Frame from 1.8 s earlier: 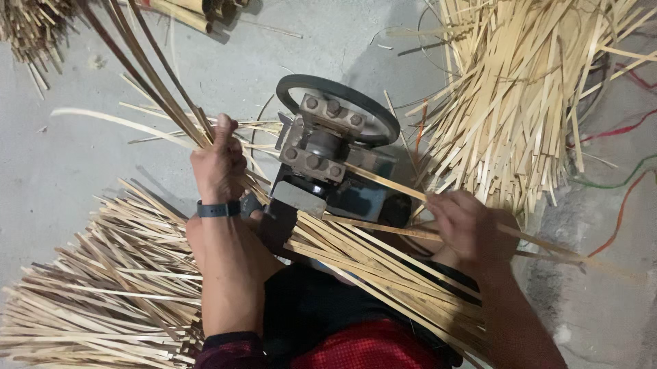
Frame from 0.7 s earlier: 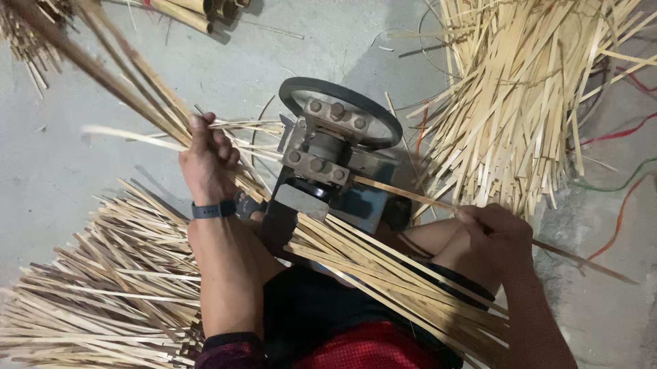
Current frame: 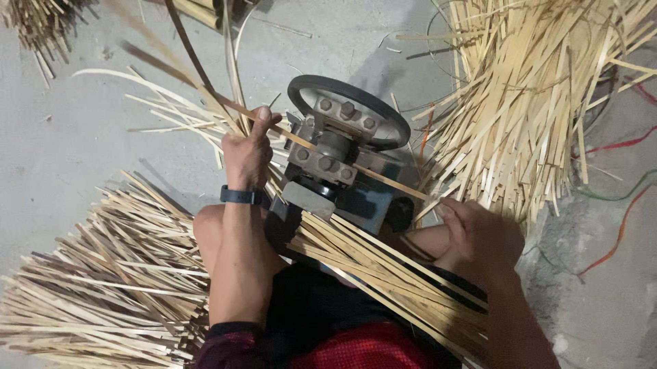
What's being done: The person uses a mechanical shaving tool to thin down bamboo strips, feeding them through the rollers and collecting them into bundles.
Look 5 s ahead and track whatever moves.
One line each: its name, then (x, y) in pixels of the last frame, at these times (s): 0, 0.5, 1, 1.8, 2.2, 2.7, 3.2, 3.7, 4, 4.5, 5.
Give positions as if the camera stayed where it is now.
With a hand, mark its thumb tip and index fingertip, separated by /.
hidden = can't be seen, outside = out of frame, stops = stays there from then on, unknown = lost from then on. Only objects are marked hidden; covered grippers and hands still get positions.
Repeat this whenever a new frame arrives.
bundle of thin shaved bamboo strips: (221, 108) (163, 103) (205, 102) (158, 104) (179, 103) (196, 106) (138, 49) (293, 119) (119, 100) (222, 103) (185, 101)
single bamboo strip: hidden (458, 241) (459, 211) hidden hidden hidden hidden hidden hidden hidden hidden
single bamboo strip: hidden hidden hidden (467, 255) (485, 226) (281, 139) (238, 99) hidden hidden hidden hidden
single bamboo strip: hidden hidden hidden hidden hidden hidden hidden hidden (510, 226) (355, 167) (201, 99)
left hand: (266, 109)/(276, 118) (190, 105)/(215, 113) (243, 111)/(246, 113) (188, 108)/(213, 111) (213, 110)/(232, 123) (243, 109)/(250, 117) (200, 46)/(209, 55) (338, 148)/(355, 155) (159, 99)/(186, 104) (260, 113)/(264, 116) (220, 99)/(236, 100)
right hand: (440, 209)/(443, 201) (471, 238)/(465, 236) (444, 216)/(451, 203) (441, 250)/(440, 241) (476, 231)/(476, 215) (431, 218)/(439, 208) (430, 207)/(431, 191) (527, 173)/(518, 173) (483, 219)/(498, 222) (444, 206)/(450, 206) (428, 262)/(429, 261)

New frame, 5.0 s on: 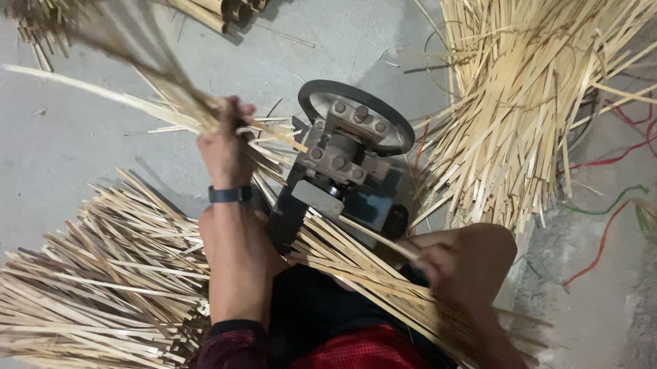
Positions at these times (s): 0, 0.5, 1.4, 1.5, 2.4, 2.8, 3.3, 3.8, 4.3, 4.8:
bundle of thin shaved bamboo strips: (190, 100) (191, 108) (116, 60) (240, 87) (133, 75) (235, 100) (192, 91) (177, 103) (229, 105) (178, 96)
single bamboo strip: (436, 266) (470, 226) (212, 138) (256, 211) hidden hidden hidden hidden hidden hidden
single bamboo strip: hidden hidden hidden hidden (506, 234) (370, 177) (223, 110) hidden hidden hidden
single bamboo strip: hidden hidden hidden hidden hidden hidden hidden (498, 238) (306, 144) (173, 83)
left hand: (225, 100)/(239, 102) (224, 109)/(233, 123) (193, 74)/(189, 81) (279, 148)/(283, 137) (191, 77)/(203, 84) (275, 117)/(273, 117) (224, 94)/(239, 102) (204, 101)/(220, 115) (270, 111)/(271, 119) (208, 93)/(226, 100)
right hand: (420, 267)/(421, 266) (444, 218)/(447, 212) (415, 211)/(413, 196) (395, 212)/(402, 186) (466, 226)/(470, 222) (428, 208)/(435, 199) (408, 280)/(416, 276) (477, 233)/(477, 223) (434, 213)/(437, 211) (427, 255)/(426, 257)

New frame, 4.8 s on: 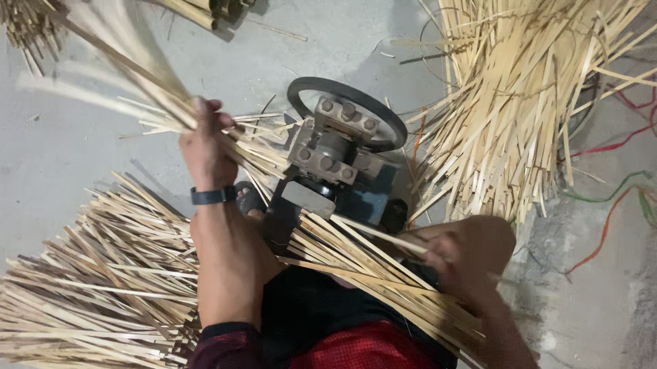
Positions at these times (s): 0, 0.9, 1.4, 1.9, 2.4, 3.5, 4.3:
bundle of unshaved bamboo strips: (390, 281) (390, 281) (390, 281) (390, 281) (390, 281) (390, 281) (432, 305)
bundle of thin shaved bamboo strips: (169, 100) (220, 112) (189, 109) (179, 73) (102, 125) (155, 186) (575, 264)
single bamboo strip: (447, 258) (293, 141) (194, 101) (202, 81) hidden hidden hidden
left hand: (200, 96)/(219, 102) (269, 116)/(257, 126) (246, 110)/(241, 115) (227, 85)/(214, 85) (168, 137)/(172, 154) (236, 204)/(234, 193) (434, 305)/(442, 256)
right hand: (428, 253)/(427, 255) (419, 203)/(420, 197) (400, 256)/(401, 247) (407, 261)/(409, 256) (357, 240)/(357, 219) (284, 253)/(286, 253) (526, 300)/(542, 288)

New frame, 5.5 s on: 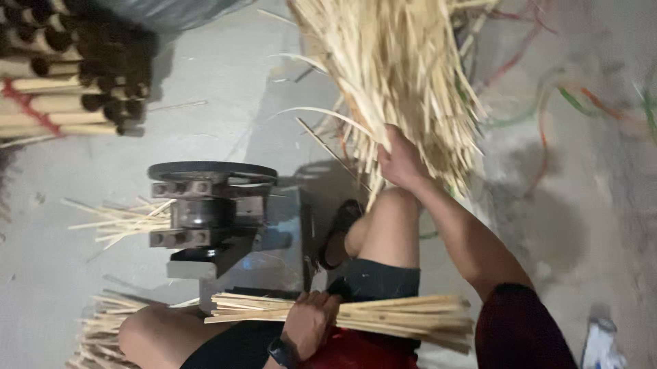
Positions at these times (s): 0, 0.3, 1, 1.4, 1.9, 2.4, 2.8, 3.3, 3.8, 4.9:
bundle of unshaved bamboo strips: (339, 313) (337, 309) (335, 286) (346, 281) (347, 278) (347, 277) (349, 267) stops
bunch of thin bamboo scraps: hidden (289, 62) (266, 97) stops
small bunch of shaved bamboo strips: hidden hidden hidden hidden hidden hidden hidden (212, 203) (136, 229) (95, 266)
single bamboo strip: hidden hidden hidden hidden (398, 253) (385, 229) (305, 215) hidden hidden hidden
left hand: (331, 317)/(335, 304) (333, 308)/(334, 300) (327, 288)/(331, 267) (323, 323)/(323, 313) outside (314, 292)/(321, 277) (184, 271)/(199, 278) (188, 198)/(191, 203) (150, 248)/(158, 246) (117, 262)/(115, 249)
right hand: (379, 146)/(383, 126) (302, 110)/(322, 73) (343, 299)/(343, 264) (344, 276)/(350, 265) (392, 236)/(398, 236) (386, 232)/(390, 226) (338, 220)/(337, 215) (346, 266)/(347, 256) (309, 234)/(309, 206) (350, 232)/(349, 219)

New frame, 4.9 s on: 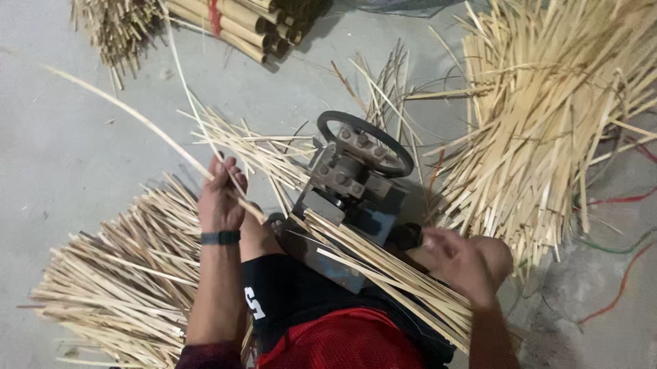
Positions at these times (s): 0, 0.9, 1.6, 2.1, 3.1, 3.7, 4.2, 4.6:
small bunch of shaved bamboo strips: (200, 159) (299, 153) (262, 154) (213, 150) (265, 124) (227, 114) (260, 136) (273, 154)
single bamboo strip: hidden hidden hidden hidden hidden (448, 259) (475, 247) (374, 198)
left hand: (218, 165)/(219, 153) (305, 131)/(303, 153) (266, 144)/(272, 147) (214, 145)/(230, 151) (294, 135)/(301, 138) (243, 136)/(257, 141) (277, 148)/(281, 153) (286, 144)/(291, 149)
right hand: (427, 246)/(427, 234) (410, 278)/(418, 269) (407, 266)/(413, 265) (448, 267)/(448, 263) (400, 277)/(405, 265) (446, 259)/(445, 256) (431, 230)/(435, 219) (415, 230)/(418, 218)

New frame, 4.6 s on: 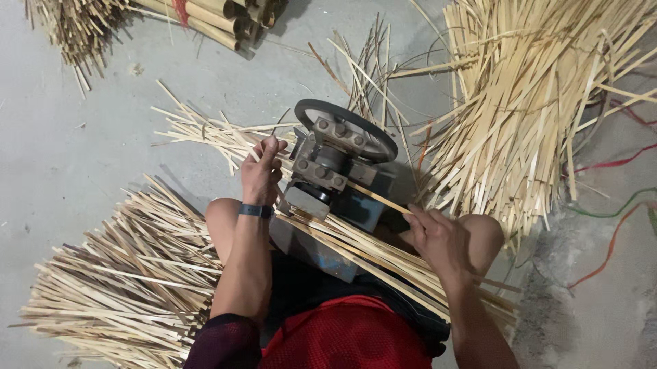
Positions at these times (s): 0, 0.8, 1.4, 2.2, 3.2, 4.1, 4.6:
small bunch of shaved bamboo strips: (257, 152) (215, 123) (182, 121) (230, 119) (222, 139) (247, 144) (231, 126)
single bamboo strip: hidden hidden (478, 223) (207, 97) hidden hidden hidden
single bamboo strip: hidden hidden hidden hidden (463, 234) (305, 160) (252, 160)
left hand: (270, 141)/(275, 144) (230, 125)/(245, 126) (179, 116)/(212, 122) (259, 122)/(268, 121) (247, 146)/(259, 151) (263, 134)/(270, 142) (258, 133)/(250, 132)
right hand: (408, 220)/(411, 208) (400, 246)/(404, 234) (458, 209)/(460, 205) (391, 257)/(395, 248) (450, 232)/(454, 226) (408, 232)/(413, 222) (420, 258)/(422, 255)

